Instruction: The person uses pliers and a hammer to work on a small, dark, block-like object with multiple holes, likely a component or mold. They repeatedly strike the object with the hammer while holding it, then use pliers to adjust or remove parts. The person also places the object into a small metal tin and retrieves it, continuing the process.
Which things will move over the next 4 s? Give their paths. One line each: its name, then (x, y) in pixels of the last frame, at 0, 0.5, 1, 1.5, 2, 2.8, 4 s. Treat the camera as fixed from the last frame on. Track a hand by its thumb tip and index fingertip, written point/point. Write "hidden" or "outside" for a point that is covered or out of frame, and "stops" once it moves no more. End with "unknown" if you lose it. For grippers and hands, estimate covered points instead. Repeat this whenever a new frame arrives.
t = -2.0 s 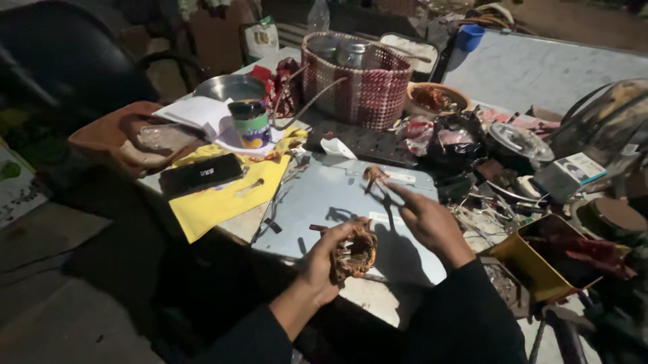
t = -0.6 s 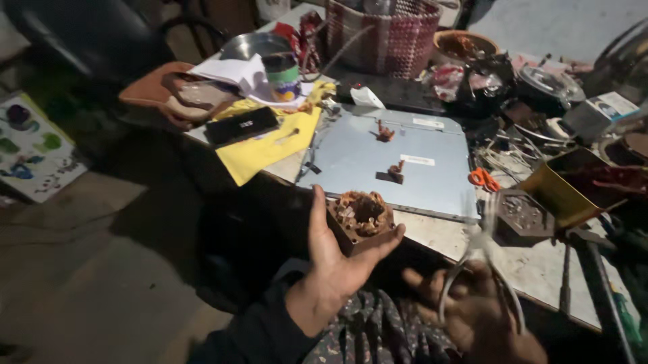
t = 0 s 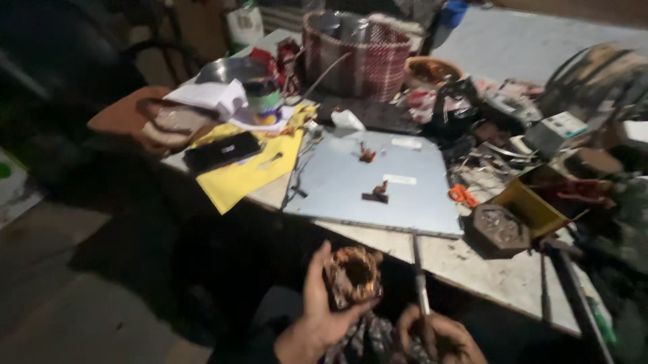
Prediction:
rusty motor stator with copper windings: (352, 276) (362, 288) (354, 264) (354, 268) (346, 270) (365, 278) (347, 266)
metal long-nose pliers: (422, 298) (397, 286) (420, 309) (394, 328) (394, 326) (390, 344) (399, 306)
left hand: (323, 248)/(359, 252) (338, 254)/(382, 263) (318, 237)/(355, 240) (320, 248)/(351, 241) (358, 285)/(354, 246) (390, 312)/(371, 245) (312, 245)/(344, 249)
right hand: (447, 356)/(441, 357) (408, 314)/(405, 290) (433, 327)/(396, 313) (410, 346)/(393, 325) (405, 345)/(388, 342) (405, 342)/outside (410, 323)/(391, 311)

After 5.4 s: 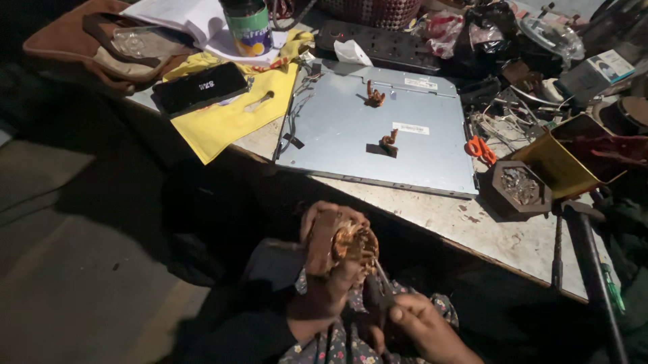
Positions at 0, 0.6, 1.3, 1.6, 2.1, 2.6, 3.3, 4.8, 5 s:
rusty motor stator with copper windings: (340, 245) (347, 233) (362, 270) (370, 289) (365, 288) (337, 218) (339, 235) (343, 251) (343, 240)
metal long-nose pliers: (383, 290) (374, 296) hidden hidden hidden (376, 291) (370, 289) (370, 302) (373, 302)
left hand: (354, 258)/(340, 208) (369, 264)/(358, 196) (364, 324)/(379, 238) (375, 340)/(390, 268) (362, 333)/(336, 288) (298, 183)/(348, 186) (301, 211)/(340, 210) (350, 289)/(351, 217) (335, 256)/(349, 209)
right hand: (391, 310)/(386, 333) (385, 304)/(382, 326) (365, 308)/(355, 324) (367, 322)/(357, 314) (354, 325)/(350, 315) (377, 314)/(363, 293) (371, 305)/(363, 284) (379, 314)/(373, 343) (391, 314)/(347, 309)

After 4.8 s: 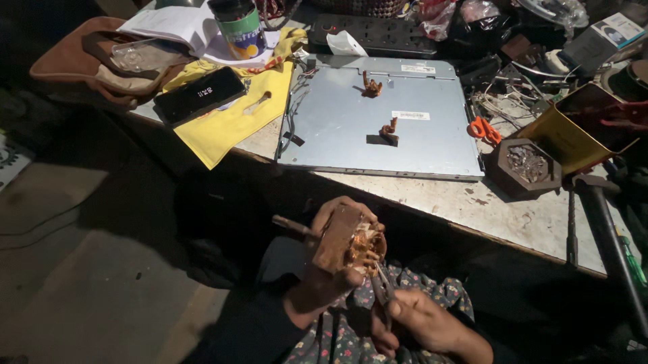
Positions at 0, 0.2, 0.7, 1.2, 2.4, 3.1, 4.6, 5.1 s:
rusty motor stator with copper windings: (348, 242) (348, 231) (332, 234) (331, 231) (313, 215) (308, 243) (303, 242) (343, 249)
metal long-nose pliers: (383, 291) (385, 291) (378, 284) (379, 274) (361, 267) (394, 286) (429, 236) (447, 157)
left hand: (357, 279)/(355, 208) (340, 247)/(353, 200) (307, 245)/(330, 196) (349, 241)/(337, 192) (296, 210)/(317, 185) (267, 252)/(322, 200) (265, 236)/(303, 205) (362, 269)/(346, 209)
right hand: (392, 302)/(389, 331) (403, 302)/(360, 299) (377, 303)/(366, 302) (372, 288)/(370, 281) (357, 296)/(353, 287) (390, 311)/(385, 289) (422, 263)/(418, 240) (450, 173)/(458, 150)

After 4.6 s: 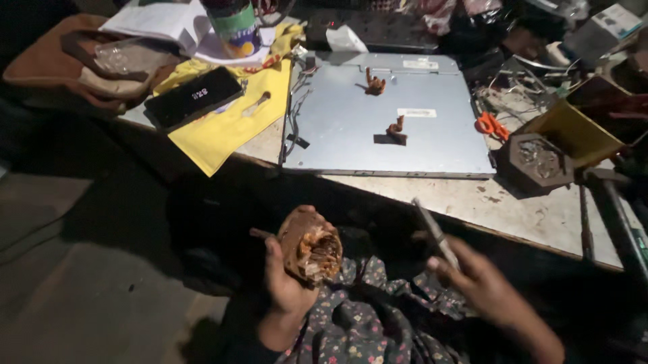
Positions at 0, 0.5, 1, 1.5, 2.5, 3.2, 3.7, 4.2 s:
rusty motor stator with copper windings: (310, 249) (352, 255) (416, 270) (471, 267) (538, 251) (531, 166) stops
metal long-nose pliers: (436, 236) (452, 155) (461, 157) stops
left hand: (271, 245)/(307, 210) (373, 275)/(352, 213) (445, 300)/(437, 217) (436, 278)/(439, 229) (503, 290)/(509, 229) (526, 179)/(520, 155) (515, 158)/(513, 150) (517, 149)/(522, 140)
right hand: (430, 263)/(424, 239) (455, 170)/(463, 147) (416, 259)/(419, 238) (513, 208)/(495, 208) (625, 214)/(617, 208) (611, 232)/(623, 219) (590, 272)/(611, 244) (561, 298)/(545, 262)

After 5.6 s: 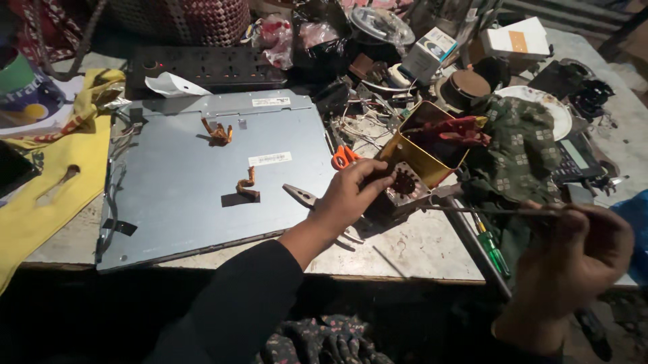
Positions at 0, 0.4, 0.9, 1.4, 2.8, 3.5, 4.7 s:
dark-handled hammer: (470, 239) (470, 239) (470, 239) (470, 239) hidden (478, 211) outside
thin metal punch rod: (496, 211) (458, 179) (434, 148) (436, 140) (436, 131) (428, 126) (436, 134)
left hand: (388, 180)/(385, 166) (389, 181)/(388, 174) (390, 198)/(389, 168) (391, 211)/(388, 167) (435, 134)/(433, 105) (433, 129)/(433, 121) (440, 139)/(439, 126)
right hand: (576, 215)/(575, 220) (525, 163)/(527, 162) (443, 140)/(465, 107) (467, 132)/(491, 108) (414, 164)/(427, 132) (477, 218)/(487, 193) (626, 157)/outside

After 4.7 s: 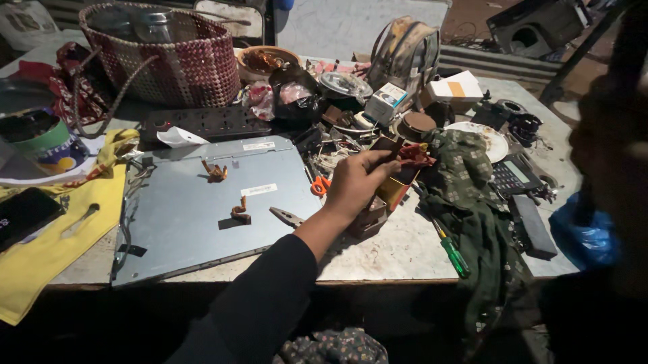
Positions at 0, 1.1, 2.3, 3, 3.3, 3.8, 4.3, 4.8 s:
dark-handled hammer: (613, 101) (563, 81) (475, 151) (414, 236) (424, 246) (450, 269) hidden hidden
thin metal punch rod: (388, 162) (386, 164) (379, 168) (377, 162) (376, 159) (377, 199) (388, 207) (387, 198)
left hand: (396, 167)/(395, 158) (389, 172)/(387, 162) (386, 173)/(385, 163) (363, 200)/(351, 171) (363, 214)/(335, 172) (379, 236)/(353, 190) (381, 238)/(352, 191) (380, 239)/(359, 191)
right hand: (521, 165)/(530, 105) (530, 143)/(528, 106) (481, 213)/(480, 159) (416, 232)/(419, 199) (379, 161)/(380, 137) (382, 190)/(373, 184) (388, 210)/(380, 189) (393, 201)/(382, 187)

